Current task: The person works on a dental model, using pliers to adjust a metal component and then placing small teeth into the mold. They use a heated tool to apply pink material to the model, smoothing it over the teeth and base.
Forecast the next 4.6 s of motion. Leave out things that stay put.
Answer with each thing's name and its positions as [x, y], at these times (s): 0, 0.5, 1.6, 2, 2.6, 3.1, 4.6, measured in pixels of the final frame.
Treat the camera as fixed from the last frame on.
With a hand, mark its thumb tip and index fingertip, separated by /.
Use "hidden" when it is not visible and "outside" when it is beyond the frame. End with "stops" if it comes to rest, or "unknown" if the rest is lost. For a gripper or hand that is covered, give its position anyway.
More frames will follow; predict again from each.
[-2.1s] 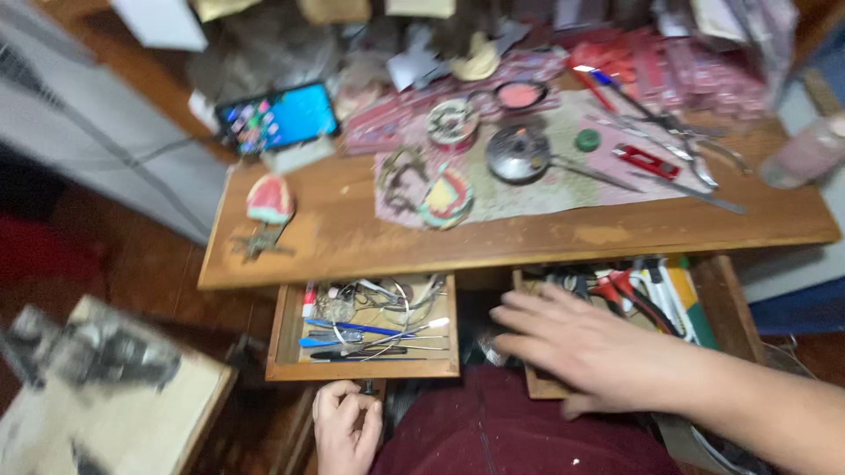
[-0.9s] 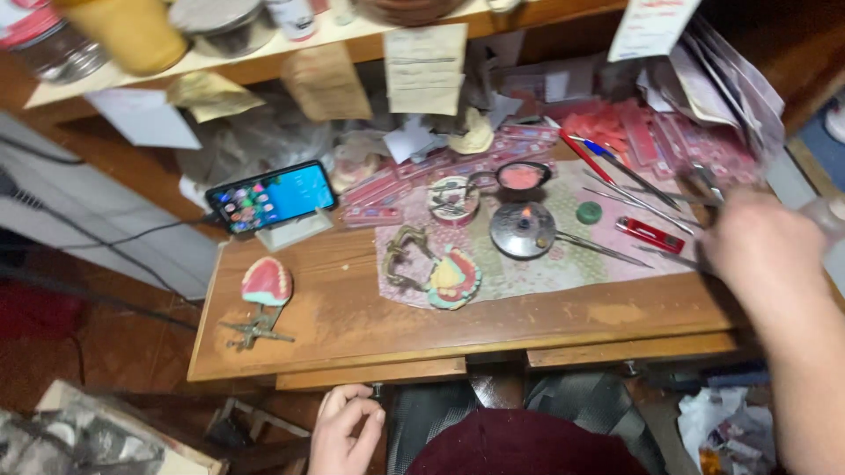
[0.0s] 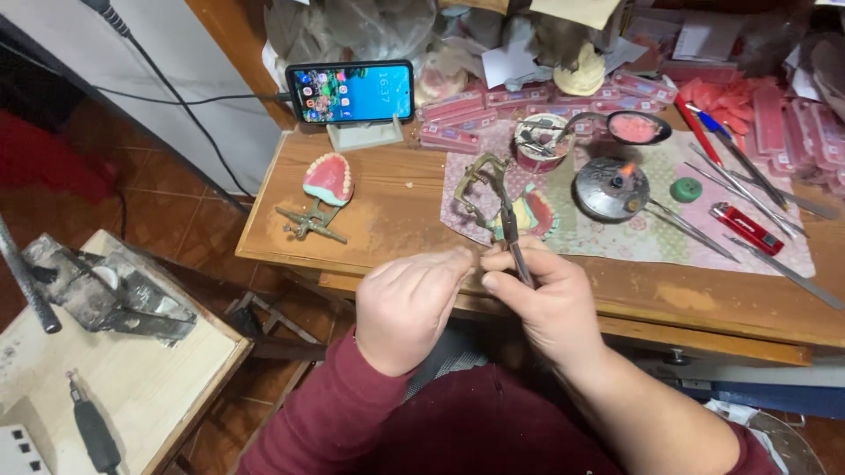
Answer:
metal pliers: [514, 240] [561, 227] [508, 286] [510, 291] [509, 296] [511, 312] [515, 321]
small metal wire clasp: hidden hidden [479, 277] [478, 289] [479, 294] [483, 315] [501, 331]
left hand: [463, 274]/[464, 260] [430, 255]/[432, 240] [478, 286]/[465, 281] [481, 295]/[467, 289] [482, 298]/[468, 295] [482, 314]/[477, 306] [492, 332]/[488, 326]
right hand: [488, 281]/[486, 266] [518, 268]/[521, 263] [508, 321]/[480, 299] [509, 320]/[482, 302] [504, 316]/[487, 312] [513, 331]/[501, 337] [506, 333]/[510, 344]

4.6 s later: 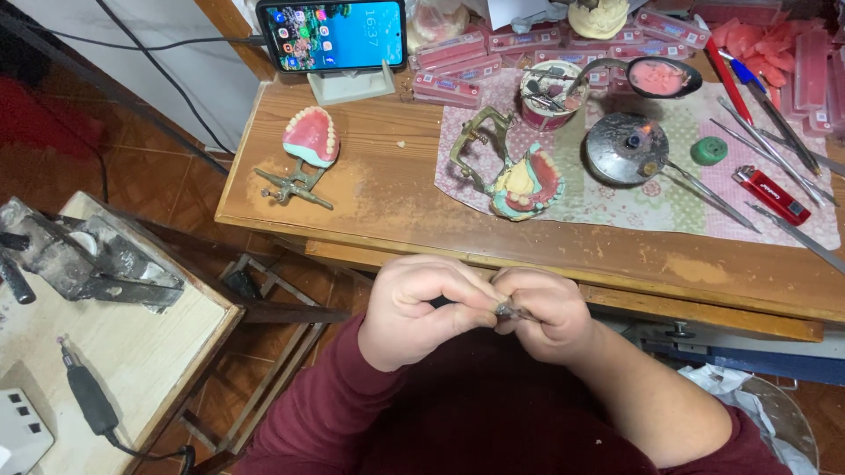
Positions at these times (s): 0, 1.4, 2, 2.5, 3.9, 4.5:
metal pliers: [512, 311] [509, 299] [529, 248] [523, 288] [507, 297] [500, 280]
small metal wire clasp: [498, 311] [493, 298] [501, 295] [484, 300] [493, 300] hidden
left hand: [488, 315]/[483, 310] [489, 303]/[484, 295] [501, 303]/[495, 291] [482, 307]/[472, 299] [492, 305]/[480, 293] [472, 287]/[461, 273]
right hand: [503, 311]/[507, 323] [504, 300]/[494, 301] [510, 301]/[511, 301] [494, 310]/[492, 307] [494, 294]/[497, 296] [528, 282]/[524, 286]

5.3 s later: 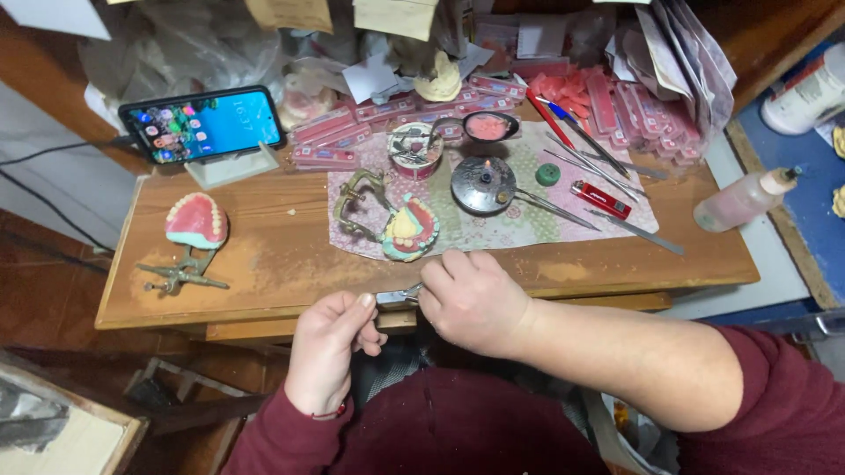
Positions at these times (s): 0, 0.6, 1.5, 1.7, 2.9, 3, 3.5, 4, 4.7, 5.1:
metal pliers: [405, 296] [422, 266] [422, 296] [422, 297] [435, 313] [435, 314] [432, 338] [437, 294] [471, 280] [480, 307]
small metal wire clasp: hidden hidden [398, 292] [399, 290] hidden hidden [420, 340] [403, 314] [426, 319] [434, 316]
left hand: [366, 299]/[367, 321] [374, 288]/[366, 288] [382, 293]/[379, 287] [387, 294]/[383, 287] [413, 317]/[404, 305] [411, 320]/[405, 307] [406, 342]/[399, 332] [392, 323]/[386, 317] [419, 324]/[409, 312] [426, 320]/[424, 315]
right hand: [437, 310]/[443, 300] [407, 302]/[399, 281] [429, 312]/[405, 303] [426, 304]/[403, 292] [414, 307]/[415, 307] [418, 304]/[418, 308] [408, 330]/[421, 341] [425, 313]/[401, 296] [436, 327]/[442, 322] [428, 313]/[442, 319]

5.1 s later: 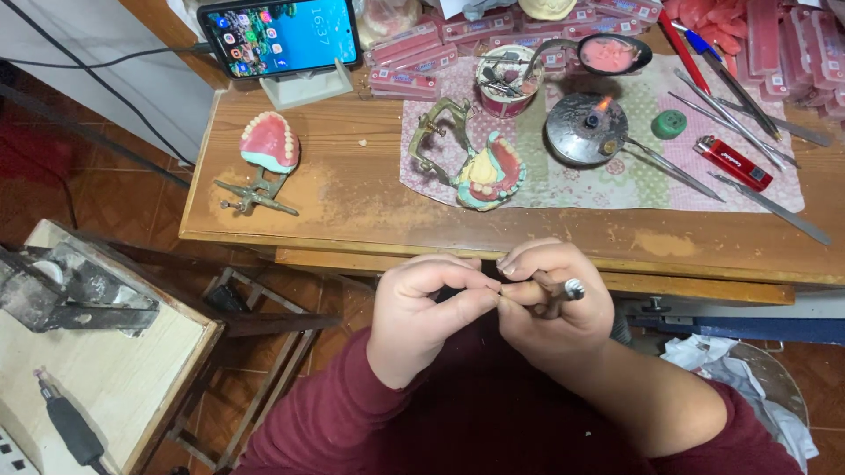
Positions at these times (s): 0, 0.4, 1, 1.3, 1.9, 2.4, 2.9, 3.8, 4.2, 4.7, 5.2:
metal pliers: [557, 292] [527, 293] [490, 288] [492, 288] [491, 290] [493, 287] [490, 292] [497, 314] [497, 336] [491, 324] [494, 335]
small metal wire clasp: [500, 293] [447, 272] hidden hidden hidden [455, 275] [454, 283] [464, 301] [474, 321] [477, 310] [481, 322]
left hand: [491, 297]/[490, 290] [447, 278]/[437, 276] [450, 293]/[432, 286] [452, 292]/[434, 285] [452, 294]/[434, 287] [458, 313]/[449, 273] [454, 291]/[442, 287] [455, 307]/[450, 300] [463, 328]/[461, 321] [461, 312]/[468, 311] [469, 318]/[475, 322]
right hand: [495, 289]/[510, 298] [522, 302]/[505, 286] [526, 306]/[497, 288] [522, 303]/[496, 286] [518, 303]/[502, 300] [518, 302]/[504, 306] [510, 310]/[496, 307] [511, 333]/[504, 346] [498, 376]/[530, 381] [477, 361]/[503, 374] [489, 367]/[516, 380]

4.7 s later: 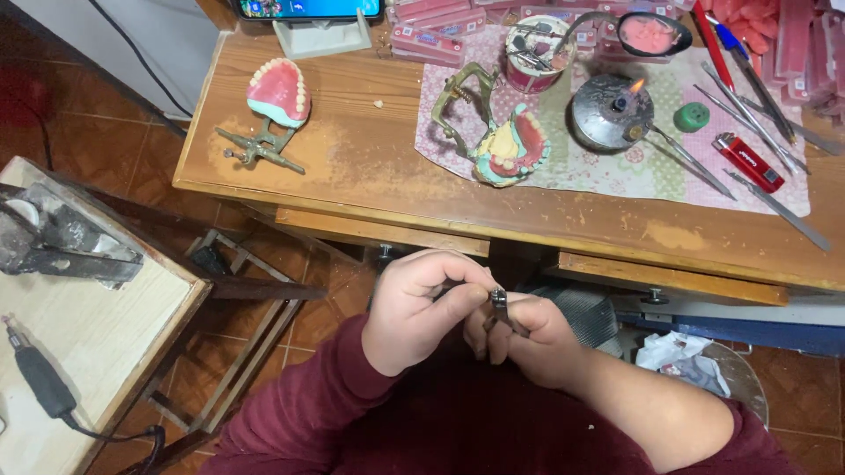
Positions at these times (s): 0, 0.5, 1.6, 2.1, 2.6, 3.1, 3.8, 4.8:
metal pliers: [500, 307] [500, 319] [533, 307] [514, 295] [518, 297] [528, 301] [532, 314] [786, 127]
small metal wire clasp: [491, 292] [493, 304] [492, 294] hidden hidden hidden hidden [473, 211]
left hand: [478, 292]/[485, 292] [483, 299]/[489, 304] [489, 306]/[476, 294] [507, 309]/[495, 303] [513, 305]/[509, 302] [524, 314]/[514, 305] [519, 319]/[519, 313] [463, 221]/[471, 215]
right hand: [483, 344]/[507, 359] [496, 351]/[520, 366] [525, 328]/[484, 303] [480, 310]/[479, 274] [473, 301]/[482, 275] [473, 313]/[491, 278] [478, 308]/[492, 285] [772, 164]/[799, 165]

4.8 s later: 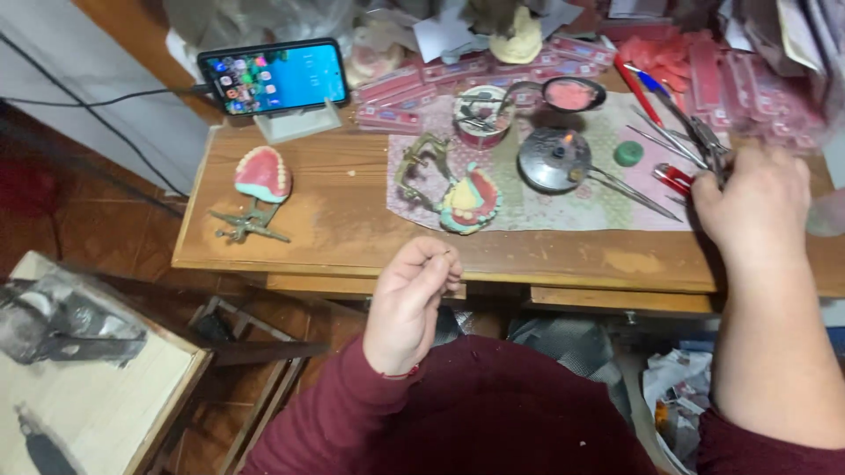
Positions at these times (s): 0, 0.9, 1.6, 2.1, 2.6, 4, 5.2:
metal pliers: [713, 152] [698, 159] stops
small metal wire clasp: [446, 252] [456, 247] [473, 251] [479, 264] [481, 267] [481, 228] [485, 221]
left hand: [438, 262]/[445, 256] [450, 250]/[460, 250] [462, 252]/[461, 240] [458, 265]/[470, 252] [466, 270]/[477, 257] [475, 221]/[481, 203] [479, 217]/[482, 202]
right hand: [714, 183]/[738, 181] [472, 257]/[467, 243] [482, 253]/[474, 249] [489, 271]/[484, 273] [489, 276]/[488, 278] [491, 232]/[499, 235] [492, 223]/[499, 230]

